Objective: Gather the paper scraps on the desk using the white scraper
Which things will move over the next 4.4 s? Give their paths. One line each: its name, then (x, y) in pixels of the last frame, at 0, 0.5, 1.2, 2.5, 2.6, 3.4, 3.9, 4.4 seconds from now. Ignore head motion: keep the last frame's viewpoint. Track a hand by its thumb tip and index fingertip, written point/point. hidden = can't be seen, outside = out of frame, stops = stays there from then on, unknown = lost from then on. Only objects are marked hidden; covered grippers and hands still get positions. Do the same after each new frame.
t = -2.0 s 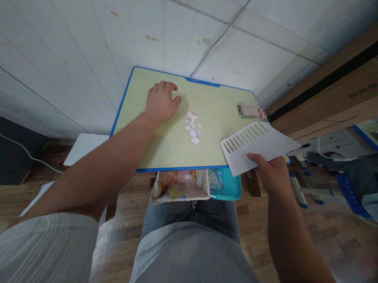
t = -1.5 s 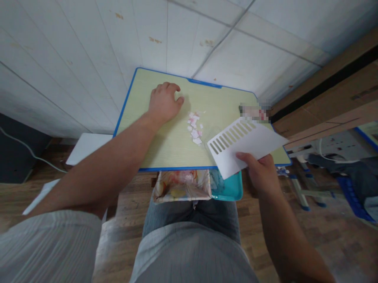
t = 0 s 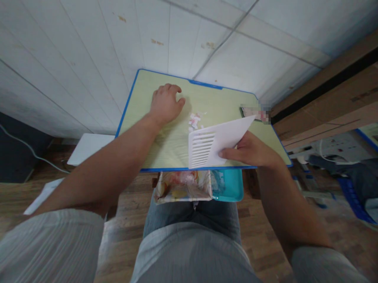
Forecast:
white slotted plastic scraper: (215, 142) (253, 141) (244, 152) (243, 155) (250, 144) (244, 125) (241, 124) (242, 128)
left hand: (182, 99)/(182, 92) (185, 99)/(183, 92) (188, 98)/(182, 93) (188, 99)/(180, 93) (183, 100)/(181, 92) (180, 98)/(177, 93) (169, 93)/(165, 88) (175, 96)/(173, 90)
right hand: (216, 154)/(212, 136) (240, 148)/(244, 151) (230, 155)/(228, 162) (232, 159)/(231, 160) (233, 151)/(231, 156) (221, 139)/(221, 149) (224, 139)/(226, 153) unknown

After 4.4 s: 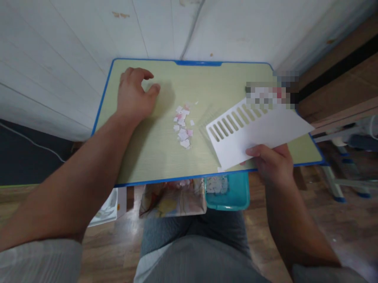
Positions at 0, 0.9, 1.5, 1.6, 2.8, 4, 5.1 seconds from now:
white slotted plastic scraper: (245, 120) (248, 130) (244, 128) (244, 128) (244, 133) (235, 107) (252, 119)
left hand: (157, 86)/(156, 79) (171, 80)/(166, 76) (170, 89)/(171, 79) (169, 89)/(170, 79) (170, 89)/(172, 78) (173, 90)/(176, 76) (175, 95)/(177, 75)

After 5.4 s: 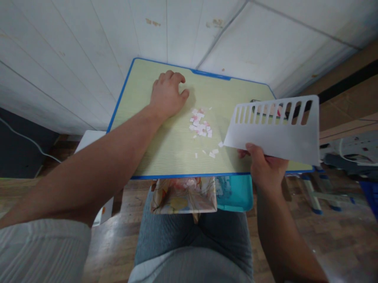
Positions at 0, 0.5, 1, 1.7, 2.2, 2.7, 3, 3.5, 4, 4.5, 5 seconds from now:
white slotted plastic scraper: (272, 130) (271, 134) (269, 136) (272, 137) (272, 137) (276, 138) (269, 144) (270, 142) (262, 133) (236, 114) (238, 113)
left hand: (191, 98)/(194, 79) (192, 90)/(190, 80) (192, 92)/(190, 80) (193, 90)/(190, 81) (190, 90)/(186, 82) (195, 92)/(188, 79) (194, 90)/(188, 81) (189, 90)/(185, 81) (179, 90)/(181, 82) (172, 85)/(173, 74) (178, 87)/(181, 77)
right hand: (246, 146)/(247, 157) (246, 150)/(248, 161) (247, 152)/(250, 158) (254, 151)/(257, 155) (252, 151)/(257, 155) (259, 153)/(264, 153) (256, 159)/(261, 156) (258, 157)/(262, 157) (246, 148)/(249, 155) (220, 133)/(222, 144) (220, 131)/(223, 144)

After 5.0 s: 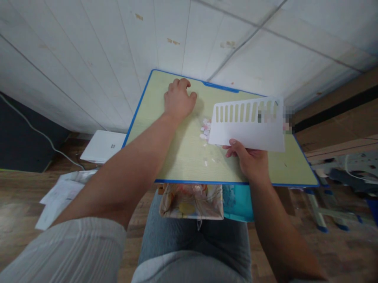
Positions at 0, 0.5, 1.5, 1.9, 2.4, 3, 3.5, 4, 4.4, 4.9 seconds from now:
white slotted plastic scraper: (247, 125) (245, 130) (262, 134) (233, 136) (214, 151) (271, 124) (259, 121) (263, 127) (259, 128) (267, 132)
right hand: (228, 140)/(231, 153) (231, 145)/(235, 152) (250, 151)/(252, 150) (234, 150)/(232, 147) (224, 162)/(215, 156) (250, 135)/(256, 136) (238, 133)/(239, 140) (242, 139)/(244, 146) (240, 141)/(243, 148) (248, 144)/(254, 150)

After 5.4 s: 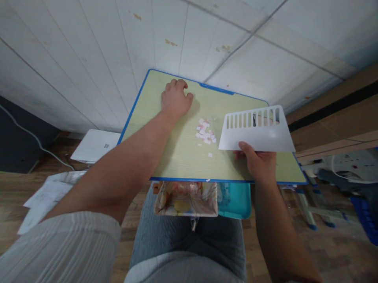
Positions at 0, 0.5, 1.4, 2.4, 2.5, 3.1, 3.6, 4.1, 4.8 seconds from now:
white slotted plastic scraper: (255, 130) (258, 146) (242, 152) (269, 150) (266, 150) (267, 152) (241, 166) (245, 166) (248, 151)
left hand: (187, 97)/(190, 87) (190, 97)/(191, 86) (193, 97)/(192, 85) (186, 100)/(186, 92) (186, 101)/(186, 94) (180, 114)/(177, 106) (173, 125)/(172, 113) (171, 126)/(171, 115) (176, 121)/(175, 114)
right hand: (238, 142)/(242, 147) (240, 156)/(244, 165) (226, 164)/(232, 176) (248, 155)/(248, 161) (245, 154)/(245, 163) (246, 155)/(243, 166) (222, 177)/(222, 173) (223, 178)/(223, 175) (232, 161)/(231, 166)

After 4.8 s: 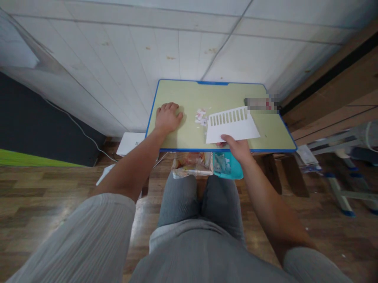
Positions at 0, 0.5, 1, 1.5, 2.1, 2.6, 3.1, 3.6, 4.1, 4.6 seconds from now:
white slotted plastic scraper: (232, 126) (232, 120) (247, 128) (245, 128) (245, 127) (239, 113) (231, 111) (252, 120) (246, 121) (241, 116)
right hand: (220, 135)/(221, 140) (219, 128)/(220, 134) (232, 137)/(235, 142) (234, 138)/(236, 143) (233, 137)/(238, 144) (226, 121)/(227, 128) (220, 121)/(223, 130) (236, 126)/(237, 131) (233, 127)/(235, 134) (227, 123)/(229, 135)

